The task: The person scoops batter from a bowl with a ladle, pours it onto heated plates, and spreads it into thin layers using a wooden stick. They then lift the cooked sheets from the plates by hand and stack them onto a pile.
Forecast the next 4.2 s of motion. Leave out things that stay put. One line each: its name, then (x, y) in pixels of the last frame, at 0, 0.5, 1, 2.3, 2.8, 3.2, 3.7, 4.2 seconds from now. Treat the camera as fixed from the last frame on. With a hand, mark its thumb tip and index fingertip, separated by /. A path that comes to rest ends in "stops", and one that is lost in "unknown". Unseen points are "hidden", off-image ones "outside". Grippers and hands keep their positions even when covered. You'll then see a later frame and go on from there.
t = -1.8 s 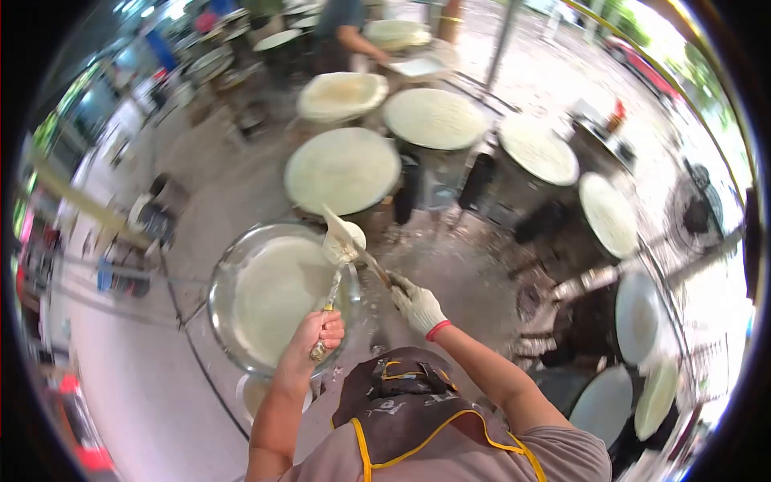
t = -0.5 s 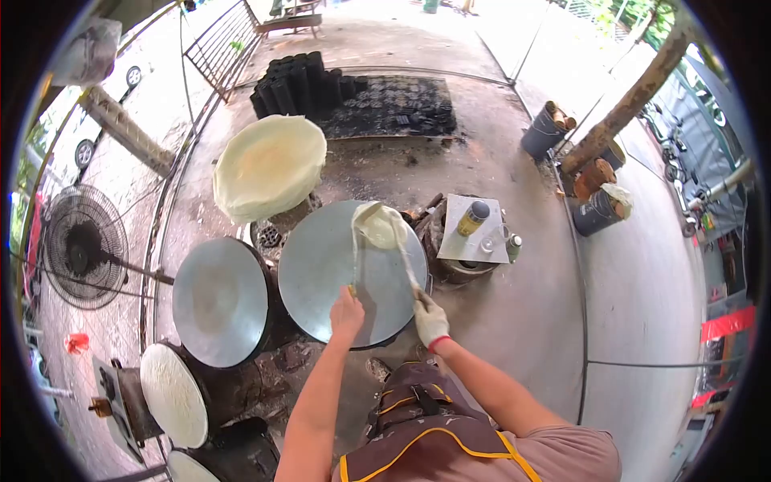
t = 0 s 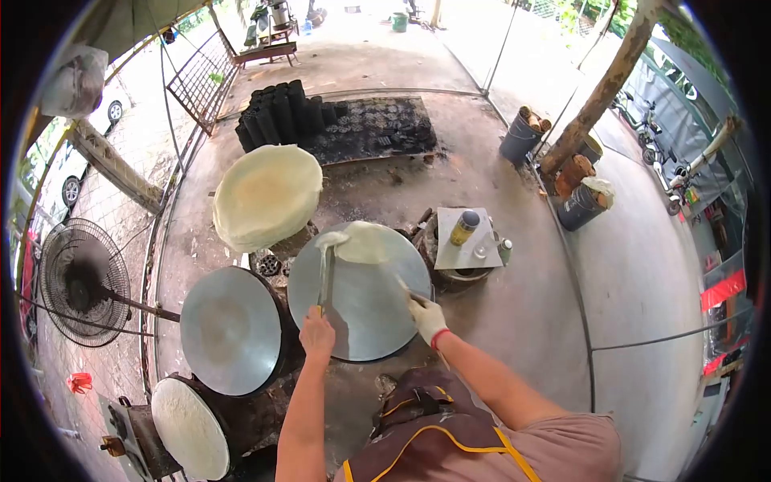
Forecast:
long-handled metal ladle: (324, 277) (307, 300) (294, 341) (323, 406) (352, 434) (343, 453) outside outside
flat wooden spreading stick: (412, 299) (371, 289) (391, 290) (381, 306) (393, 298) (421, 313) (373, 386) (380, 373)
left hand: (323, 322)/(315, 311) (293, 351)/(291, 328) (299, 393)/(286, 374) (371, 420)/(369, 422) (394, 440)/(393, 441) (378, 464)/(374, 461) outside outside
right hand: (406, 300)/(401, 295) (372, 299)/(369, 297) (396, 293)/(392, 293) (403, 295)/(399, 299) (408, 286)/(410, 290) (439, 316)/(434, 320) (375, 401)/(376, 397) (385, 381)/(384, 380)

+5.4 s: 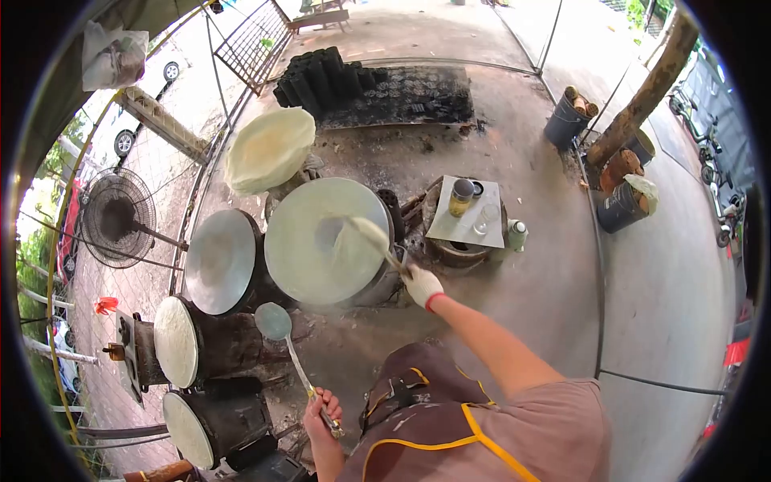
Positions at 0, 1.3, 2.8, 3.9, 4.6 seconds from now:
long-handled metal ladle: (295, 361) (315, 342) (197, 252) (180, 260) (171, 288)
flat wooden spreading stick: (393, 260) (368, 237) (245, 257) (206, 252) (203, 259)
left hand: (318, 398)/(319, 393) (324, 371)/(328, 375) (206, 280)/(206, 279) (177, 287)/(175, 273) (168, 317)/(166, 304)
right hand: (404, 276)/(408, 272) (368, 239)/(368, 239) (248, 271)/(252, 264) (207, 262)/(213, 265) (206, 263)/(212, 263)

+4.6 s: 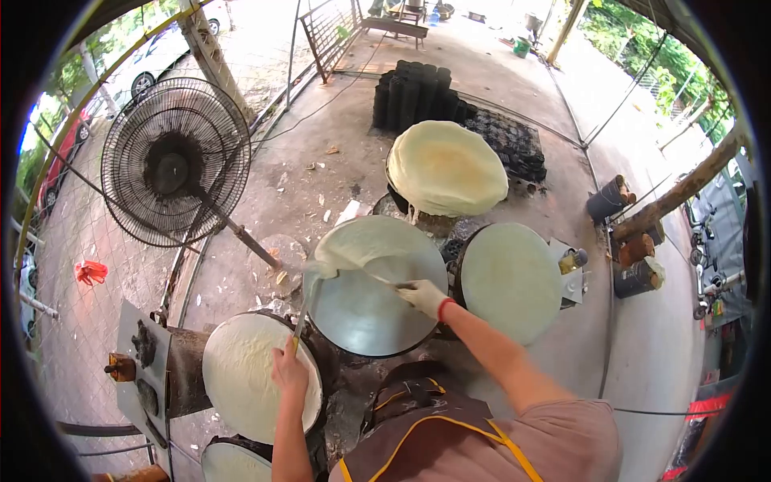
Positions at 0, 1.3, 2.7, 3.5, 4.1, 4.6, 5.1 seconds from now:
long-handled metal ladle: (302, 313) (310, 417) (306, 480) (329, 481) (410, 441) (410, 421) (380, 424)
flat wooden spreading stick: (388, 283) (395, 269) (377, 376) (415, 363) (453, 337) (450, 346) (442, 269)
left hand: (292, 359)/(290, 338) (349, 431)/(341, 426) outside outside (436, 467)/(432, 459) (440, 453)/(433, 445) (404, 455)/(401, 447)
right hand: (402, 291)/(399, 290) (395, 272)/(405, 277) (373, 388)/(371, 386) (411, 376)/(407, 380) (462, 347)/(460, 345) (464, 354)/(461, 351) (446, 288)/(448, 276)

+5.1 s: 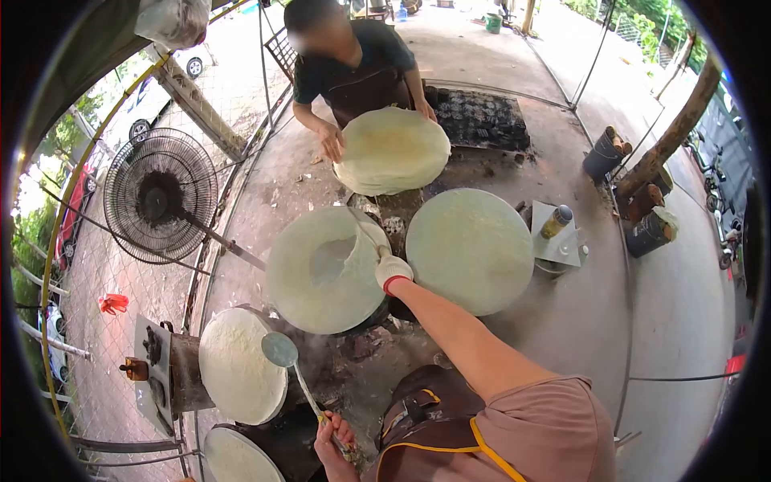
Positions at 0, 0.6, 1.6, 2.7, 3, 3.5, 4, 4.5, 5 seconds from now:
long-handled metal ladle: (304, 388) (304, 385) (329, 376) (337, 383) (337, 384) (318, 341) (299, 346) (291, 471) outside
flat wooden spreading stick: (375, 243) (394, 283) (372, 264) (374, 269) (366, 270) (398, 297) (412, 319) (318, 360) (206, 436)
round pale cooked sheet: (243, 458) (243, 458) (243, 458) (243, 458) (243, 458) (243, 458) (243, 458) (243, 458) outside
left hand: (327, 422)/(327, 414) (324, 418)/(325, 415) (346, 406)/(349, 405) (356, 412)/(356, 406) (356, 412)/(357, 408) (345, 362)/(342, 364) (326, 381)/(330, 377) (310, 481)/(312, 478) outside
right hand: (380, 261)/(385, 250) (396, 298)/(397, 289) (377, 273)/(378, 270) (378, 276)/(374, 270) (368, 275)/(366, 274) (398, 296)/(393, 299) (391, 302)/(389, 299) (345, 360)/(342, 356) (220, 445)/(225, 435)

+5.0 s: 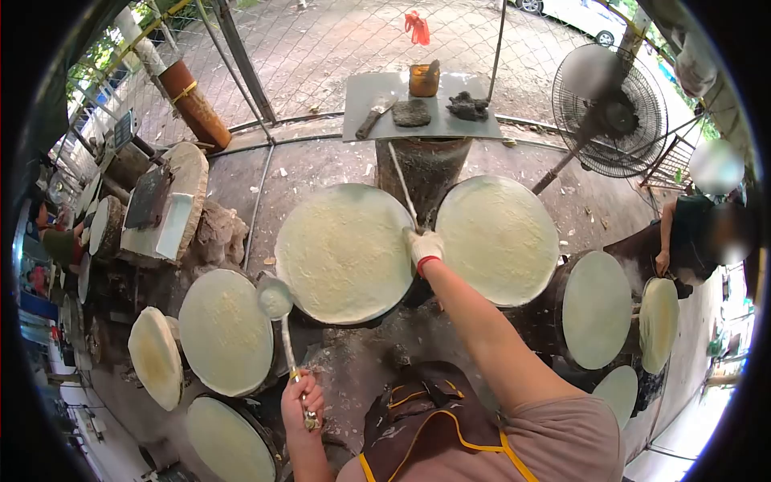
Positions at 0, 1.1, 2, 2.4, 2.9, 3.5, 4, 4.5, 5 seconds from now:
long-handled metal ladle: (287, 343) (362, 286) (436, 315) (554, 343) (541, 378) outside outside outside outside
flat wooden spreading stick: (408, 205) (562, 244) (696, 275) (685, 319) (659, 317) (335, 479) outside outside outside
round pale cooked sheet: (346, 253) (535, 236) (651, 306) (705, 328) (680, 334) hidden hidden hidden hidden
round pale cooked sheet: (498, 240) hidden (629, 304) (696, 327) hidden hidden hidden hidden hidden
left hand: (301, 378)/(304, 372) (354, 317)/(351, 324) (428, 337)/(426, 346) (544, 363)/(544, 375) (535, 404)/(534, 408) outside outside outside outside
right hand: (410, 232)/(418, 233) (551, 261)/(555, 265) (680, 298)/(676, 297) (691, 331)/(690, 328) (660, 330)/(660, 326) outside/(357, 477) outside outside outside

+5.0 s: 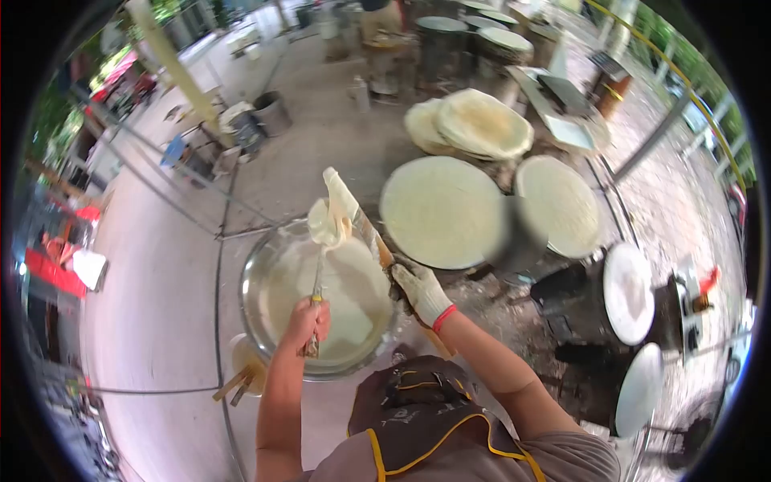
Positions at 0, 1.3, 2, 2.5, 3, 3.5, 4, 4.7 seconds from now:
long-handled metal ladle: (319, 271) (643, 409) (666, 378) (666, 362) (661, 353) (659, 348) (659, 344) (628, 379)
flat wooden spreading stick: (379, 251) (622, 437) (639, 423) (649, 399) (639, 418) (654, 392) (645, 403) (647, 407)
left hand: (326, 304)/(318, 315) (634, 405)/(635, 403) (657, 369)/(659, 367) (658, 343)/(665, 347) (652, 334)/(660, 340) (647, 346)/(652, 342) (648, 359)/(647, 357) (612, 394)/(617, 386)
right hand: (396, 267)/(389, 259) (619, 438)/(618, 441) (640, 423)/(640, 420) (646, 402)/(644, 401) (641, 417)/(637, 417) (648, 403)/(646, 401) (643, 420)/(637, 418) (645, 419)/(640, 417)

